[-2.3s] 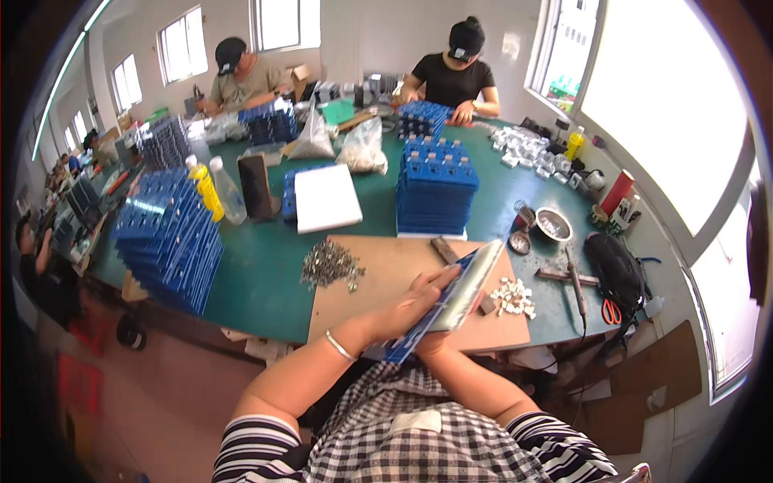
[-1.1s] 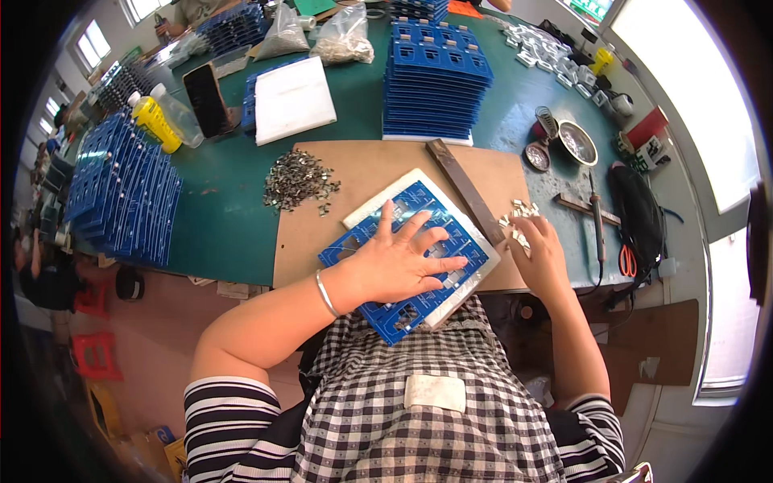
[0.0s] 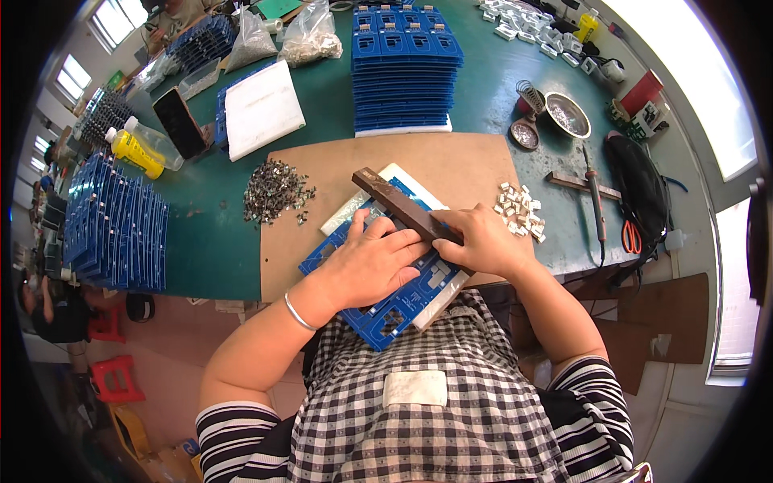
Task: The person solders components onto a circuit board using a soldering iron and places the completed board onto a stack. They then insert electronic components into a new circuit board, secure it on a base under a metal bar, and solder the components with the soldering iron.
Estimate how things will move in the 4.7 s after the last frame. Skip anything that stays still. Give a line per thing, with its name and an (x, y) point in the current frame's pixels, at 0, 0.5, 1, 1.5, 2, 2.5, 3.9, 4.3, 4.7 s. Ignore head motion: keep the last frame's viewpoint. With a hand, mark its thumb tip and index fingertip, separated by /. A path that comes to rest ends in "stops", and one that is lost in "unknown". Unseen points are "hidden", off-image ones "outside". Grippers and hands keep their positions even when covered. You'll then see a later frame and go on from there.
flat rusty metal bar: (411, 215) (408, 221) (407, 220) (405, 231) stops
gray and red soldering iron: (595, 199) (595, 199) (595, 199) (595, 199) (612, 193) (457, 274) (512, 323) (502, 325) (499, 324)
left hand: (412, 274)/(423, 248) (402, 271)/(410, 256) (394, 284)/(410, 260) (376, 282)/(391, 261) (353, 282)/(356, 269) (423, 329)/(431, 308) (388, 325)/(390, 322) (391, 327)/(396, 325) (394, 327)/(398, 324)
right hand: (440, 246)/(436, 217) (431, 254)/(432, 216) (429, 255)/(432, 213) (524, 192)/(516, 173) (614, 204)/(614, 203) (439, 343)/(453, 326) (523, 338)/(530, 316) (508, 336)/(508, 319) (507, 335)/(504, 320)

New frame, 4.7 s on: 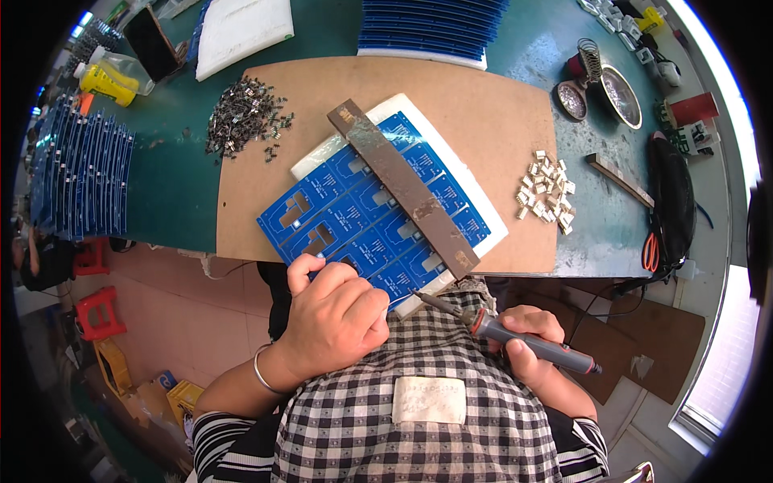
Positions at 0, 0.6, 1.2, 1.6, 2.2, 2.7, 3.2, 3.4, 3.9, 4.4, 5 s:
gray and red soldering iron: (500, 330) (497, 328) (496, 324) (503, 322) (498, 320) (495, 314) (501, 310) (499, 312) (499, 313) (488, 311) (482, 304)
thin solder wire: (400, 301) (400, 297) (401, 291) (398, 291) (400, 285) (402, 278) (389, 265) (384, 278) (401, 277) (383, 272) (384, 264)
left hand: (371, 306)/(377, 305) (369, 303)/(375, 304) (377, 296)/(381, 294) (375, 298)/(377, 298) (380, 298)/(371, 308) (377, 287)/(378, 296) (369, 277)/(371, 268) (372, 286)/(368, 288) (378, 291)/(386, 279) (364, 285)/(364, 289) (367, 278)/(360, 286)
right hand: (505, 344)/(506, 323) (500, 341)/(500, 319) (498, 337)/(500, 316) (500, 340)/(507, 316) (494, 337)/(502, 312) (492, 329)/(498, 305) (501, 328)/(508, 302) (499, 329)/(506, 305) (494, 328)/(502, 305) (480, 329)/(492, 303) (475, 319)/(486, 296)

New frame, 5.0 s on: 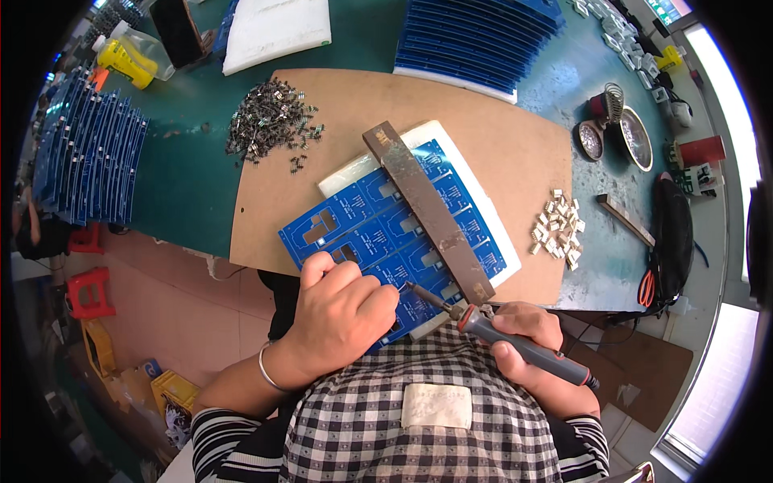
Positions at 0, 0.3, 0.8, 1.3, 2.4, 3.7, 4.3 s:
gray and red soldering iron: (493, 332) (493, 329) (498, 326) (493, 320) (449, 291) (485, 298) (494, 286)
thin solder wire: (402, 287) (404, 282) (402, 287) (402, 277) (422, 328) (364, 267) (363, 261)
left hand: (384, 299)/(377, 307) (386, 291)/(383, 295) (385, 296)/(384, 299) (385, 286)/(375, 298) (408, 334)/(411, 323) (326, 282)/(324, 288) (327, 277)/(325, 281)
right hand: (485, 346)/(497, 325) (486, 341)/(497, 320) (492, 342)/(503, 319) (486, 335)/(497, 312) (412, 341)/(433, 321) (492, 311)/(494, 292) (505, 303)/(507, 279)

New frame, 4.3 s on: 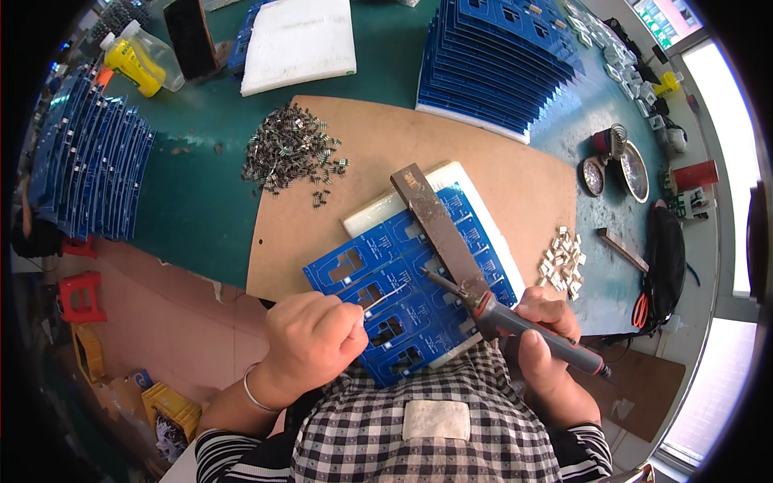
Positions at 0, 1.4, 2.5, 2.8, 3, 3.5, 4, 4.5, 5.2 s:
gray and red soldering iron: (507, 320) (495, 314) (487, 300) (485, 298) (485, 297) (491, 291) (483, 289) (480, 282) (506, 280)
thin solder wire: (385, 297) (387, 285) (378, 272) (378, 268) (379, 267) (379, 257) (382, 254) (381, 246) (433, 324)
left hand: (348, 311)/(349, 317) (357, 298)/(357, 307) (347, 285)/(348, 292) (347, 280)/(349, 289) (348, 277)/(350, 284) (356, 274)/(357, 267) (362, 273)/(364, 264) (363, 265)/(364, 258) (402, 325)/(407, 320)
right hand: (518, 335)/(518, 313) (500, 333)/(503, 309) (490, 317)/(492, 291) (489, 316)/(492, 290) (490, 314)/(490, 288) (494, 309)/(496, 282) (487, 306)/(490, 279) (483, 298)/(485, 273) (491, 356)/(501, 296)

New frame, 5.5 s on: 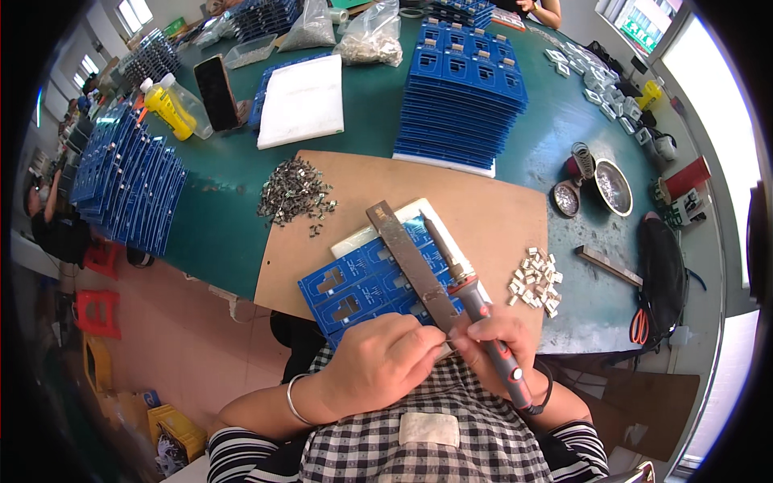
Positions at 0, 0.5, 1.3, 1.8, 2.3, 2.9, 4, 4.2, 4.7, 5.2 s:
gray and red soldering iron: (477, 308) (535, 246) (505, 264) (503, 260) (500, 255) (513, 269) (505, 271) (503, 269) (512, 276) (516, 294)
thin solder wire: (448, 339) (398, 247) (401, 251) (402, 249) (404, 242) (409, 258) (413, 252) (413, 249) (414, 261) (430, 268)
left hand: (428, 344)/(430, 338) (373, 256)/(372, 260) (373, 267)/(372, 272) (373, 265)/(373, 269) (376, 259)/(374, 263) (383, 272)/(381, 276) (381, 270)/(385, 274) (389, 267)/(386, 269) (390, 275)/(389, 278) (401, 285)/(402, 286)
right hand: (450, 346)/(467, 332) (553, 248)/(538, 238) (503, 267)/(497, 256) (501, 263)/(495, 252) (496, 258)/(491, 249) (514, 272)/(507, 261) (504, 275)/(500, 266) (502, 272)/(497, 264) (512, 281)/(506, 270) (519, 303)/(515, 286)

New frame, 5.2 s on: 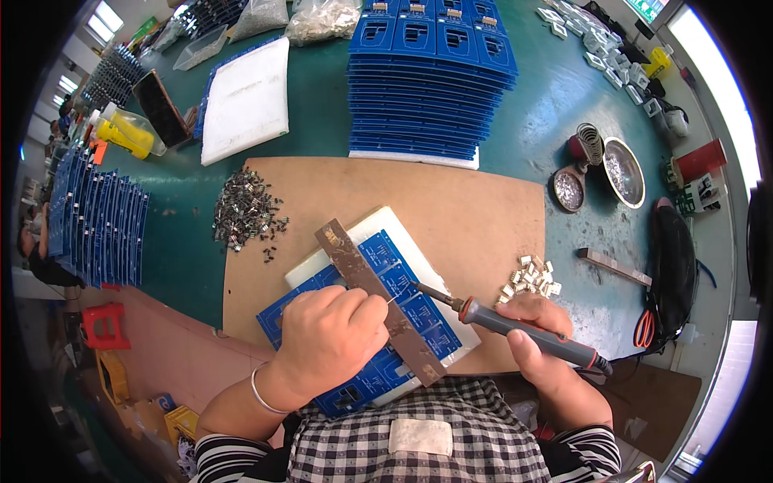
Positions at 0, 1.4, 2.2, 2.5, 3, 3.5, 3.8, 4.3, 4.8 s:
gray and red soldering iron: (501, 322) (509, 330) (500, 330) (498, 327) (506, 334) (520, 352) (515, 351) stops
thin solder wire: (397, 293) (398, 299) (406, 296) (404, 290) (392, 293) (419, 320) (420, 319) (417, 312) (413, 298)
left hand: (366, 313)/(363, 321) (372, 317)/(367, 322) (381, 314)/(375, 319) (379, 308)/(377, 313) (372, 307)/(369, 303) (396, 336)/(398, 333) (398, 335)/(399, 334) (399, 328)/(395, 330) (387, 321)/(391, 317)
right hand: (503, 336)/(500, 312) (513, 340)/(510, 318) (500, 342)/(498, 317) (498, 339)/(495, 315) (507, 343)/(505, 321) (523, 361)/(521, 340) (516, 361)/(513, 337) stops

